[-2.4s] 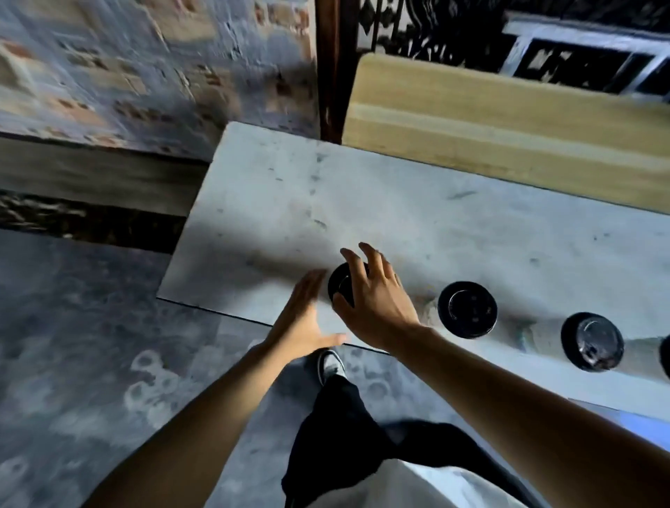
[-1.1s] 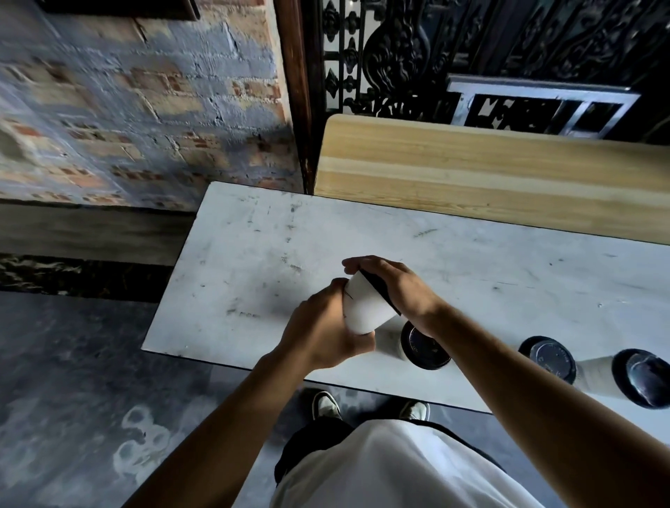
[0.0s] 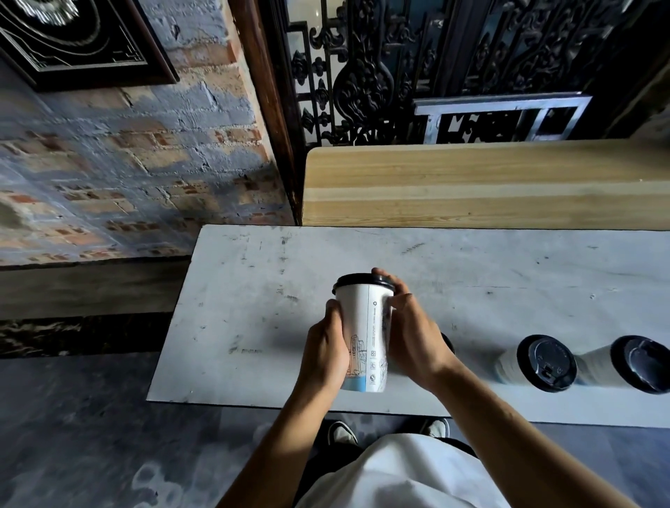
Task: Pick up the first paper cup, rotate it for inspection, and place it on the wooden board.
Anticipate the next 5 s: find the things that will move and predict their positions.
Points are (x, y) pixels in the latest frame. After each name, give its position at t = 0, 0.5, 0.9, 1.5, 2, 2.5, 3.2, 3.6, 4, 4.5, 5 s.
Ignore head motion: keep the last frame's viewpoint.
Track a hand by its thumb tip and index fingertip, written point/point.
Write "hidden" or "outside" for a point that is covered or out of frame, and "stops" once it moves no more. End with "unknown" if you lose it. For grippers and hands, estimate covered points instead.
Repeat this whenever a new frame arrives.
white paper cup with black lid: (363, 332) (366, 336) (371, 334) (388, 330) (389, 322) (386, 320) (386, 312) (391, 310) (394, 306) (399, 304) (401, 286)
left hand: (331, 302)/(354, 332) (339, 321)/(350, 303) (336, 326)/(344, 303) (351, 317)/(355, 301) (346, 333)/(365, 311) (362, 315)/(351, 308) (346, 315)/(356, 306) (364, 316)/(358, 302) (351, 320)/(359, 293) (361, 319)/(364, 305) (380, 313)/(368, 286)
right hand: (390, 293)/(371, 277) (380, 302)/(367, 292) (396, 322)/(384, 286) (412, 324)/(394, 292) (410, 315)/(400, 276) (411, 319)/(400, 273) (415, 317)/(398, 277) (412, 318)/(402, 279) (414, 309)/(394, 294) (421, 312)/(405, 284) (412, 312)/(398, 278)

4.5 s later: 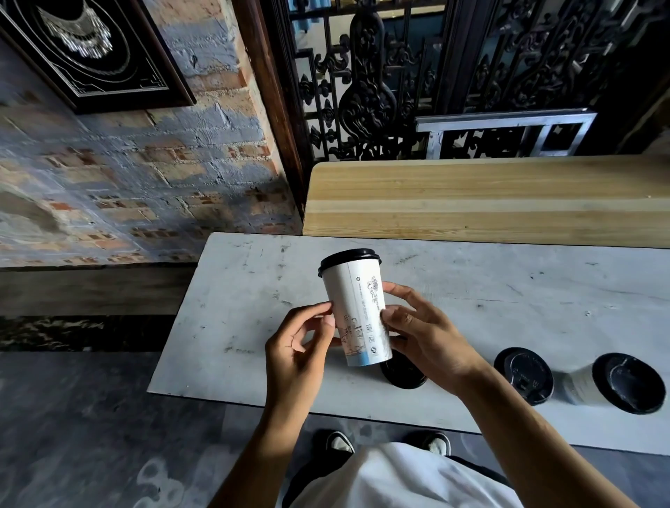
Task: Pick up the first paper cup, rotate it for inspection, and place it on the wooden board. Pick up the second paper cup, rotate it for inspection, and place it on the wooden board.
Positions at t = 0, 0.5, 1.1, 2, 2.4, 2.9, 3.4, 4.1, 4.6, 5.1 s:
white paper cup with black lid: (357, 307) (365, 291) (320, 191) stops
white paper cup with black lid: (401, 369) (401, 369) (401, 369) (401, 369) (401, 369) (401, 369) (409, 368) (424, 368) (433, 360) (437, 362)
left hand: (327, 320)/(331, 308) (349, 317)/(339, 291) (318, 213)/(310, 195) (315, 211)/(310, 196) (315, 257)/(320, 245) (380, 398)/(361, 343) (415, 406)/(396, 360) (427, 395)/(409, 347) (436, 391)/(413, 346) (451, 350)/(427, 348)
right hand: (382, 317)/(373, 291) (379, 317)/(370, 285) (323, 215)/(330, 194) (330, 214)/(335, 192) (366, 243)/(371, 222) (399, 371)/(400, 320) (416, 381)/(415, 333) (433, 338)/(418, 324) (454, 320)/(419, 310) (479, 314)/(448, 303)

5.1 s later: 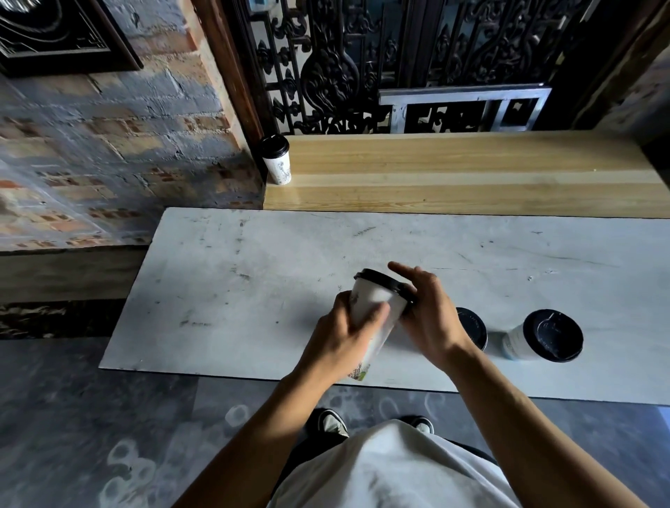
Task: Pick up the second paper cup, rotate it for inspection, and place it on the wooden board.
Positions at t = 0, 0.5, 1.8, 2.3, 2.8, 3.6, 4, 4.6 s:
white paper cup with black lid: (375, 319) (371, 323) (382, 298) (383, 294) (383, 294) (385, 287) (387, 285) (401, 272)
left hand: (384, 305)/(366, 307) (354, 291)/(377, 308) (357, 297)/(357, 281) (360, 290)/(359, 282) (351, 297)/(358, 283) (364, 297)/(356, 285) (356, 296)/(363, 281) (374, 288)/(374, 270)
right hand: (414, 272)/(388, 264) (392, 315)/(385, 272) (409, 295)/(397, 264) (404, 295)/(389, 280) (406, 300)/(396, 275) (404, 298)/(399, 267) (402, 303)/(394, 272) (409, 289)/(402, 262)

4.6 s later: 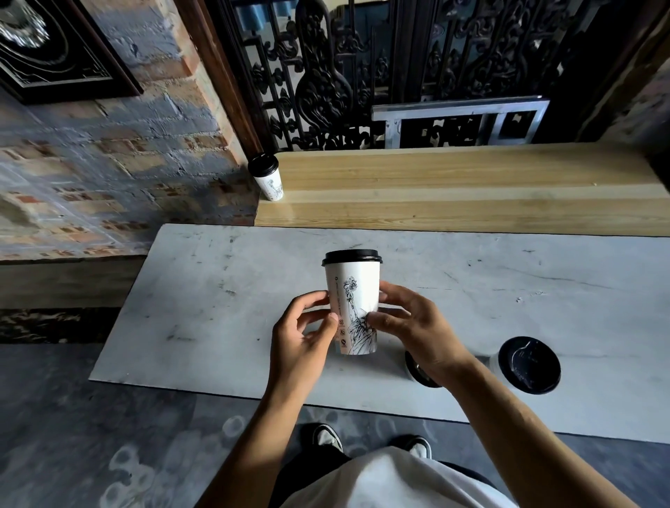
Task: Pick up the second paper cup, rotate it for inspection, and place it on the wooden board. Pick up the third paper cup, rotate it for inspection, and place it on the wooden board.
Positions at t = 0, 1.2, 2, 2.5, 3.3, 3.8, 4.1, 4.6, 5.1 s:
white paper cup with black lid: (354, 302) (341, 172) (341, 176) stops
white paper cup with black lid: (422, 368) (422, 368) (422, 368) (422, 368) (426, 357) (437, 320) (456, 306) (476, 300) (464, 288)
left hand: (332, 316)/(330, 297) (335, 195)/(331, 173) (338, 207)/(329, 189) (344, 242)/(333, 220) (430, 380)/(417, 352) (438, 351)/(413, 316) (442, 339)/(424, 301) (462, 332)/(439, 288) (446, 249)/(466, 276)
right hand: (367, 317)/(364, 288) (343, 194)/(352, 171) (346, 201)/(354, 184) (386, 231)/(392, 208) (437, 381)/(429, 331) (458, 312)/(434, 280) (471, 264)/(447, 262) (489, 257)/(454, 253) (495, 264)/(465, 232)

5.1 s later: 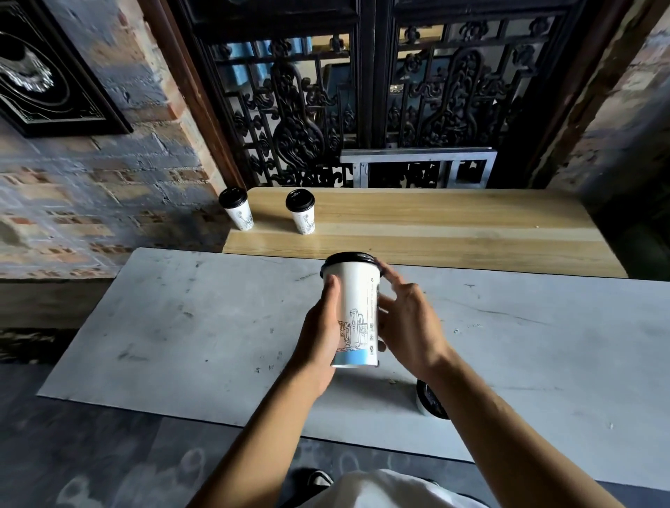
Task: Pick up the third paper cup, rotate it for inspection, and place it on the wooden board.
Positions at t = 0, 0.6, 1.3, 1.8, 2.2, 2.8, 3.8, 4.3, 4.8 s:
white paper cup with black lid: (353, 309) (358, 320) (361, 318) (358, 308) (357, 305) (360, 301) (361, 302) (360, 297) (364, 291)
left hand: (338, 274)/(367, 300) (336, 283)/(362, 318) (340, 299)/(345, 290) (340, 302)/(337, 287) (327, 304)/(336, 285) (342, 307)/(337, 282) (355, 312)/(335, 288) (333, 307)/(344, 288) (355, 303)/(340, 287)
right hand: (387, 289)/(368, 261) (380, 307)/(374, 266) (376, 306)/(380, 276) (384, 312)/(379, 272) (378, 311)/(369, 284) (385, 305)/(377, 280) (383, 308)/(377, 283) (387, 319)/(372, 286) (383, 310)/(383, 279)

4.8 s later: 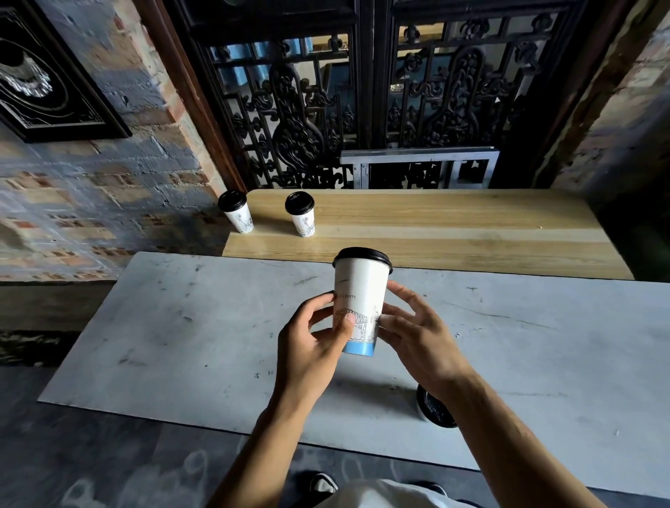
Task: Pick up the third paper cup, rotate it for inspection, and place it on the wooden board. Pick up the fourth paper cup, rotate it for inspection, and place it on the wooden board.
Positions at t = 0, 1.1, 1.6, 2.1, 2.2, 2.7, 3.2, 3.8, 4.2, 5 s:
white paper cup with black lid: (360, 301) (387, 295) (371, 238) (361, 206) (361, 209) stops
white paper cup with black lid: (435, 405) (435, 405) (435, 405) (435, 405) (435, 405) (435, 405) (435, 405) (433, 400) (441, 398) (460, 382)
left hand: (351, 313)/(337, 296) (366, 313)/(359, 294) (364, 272)/(352, 251) (352, 232)/(352, 212) (354, 236)/(353, 215) (355, 242)/(345, 219) (368, 313)/(381, 299) (437, 429)/(418, 378) (441, 430)/(421, 389) (463, 425)/(439, 372)
right hand: (381, 319)/(381, 287) (397, 313)/(387, 287) (376, 267)/(382, 241) (364, 226)/(368, 210) (364, 230)/(368, 216) (372, 235)/(384, 213) (430, 293)/(429, 276) (449, 417)/(445, 383) (470, 368)/(452, 357) (478, 345)/(451, 348)

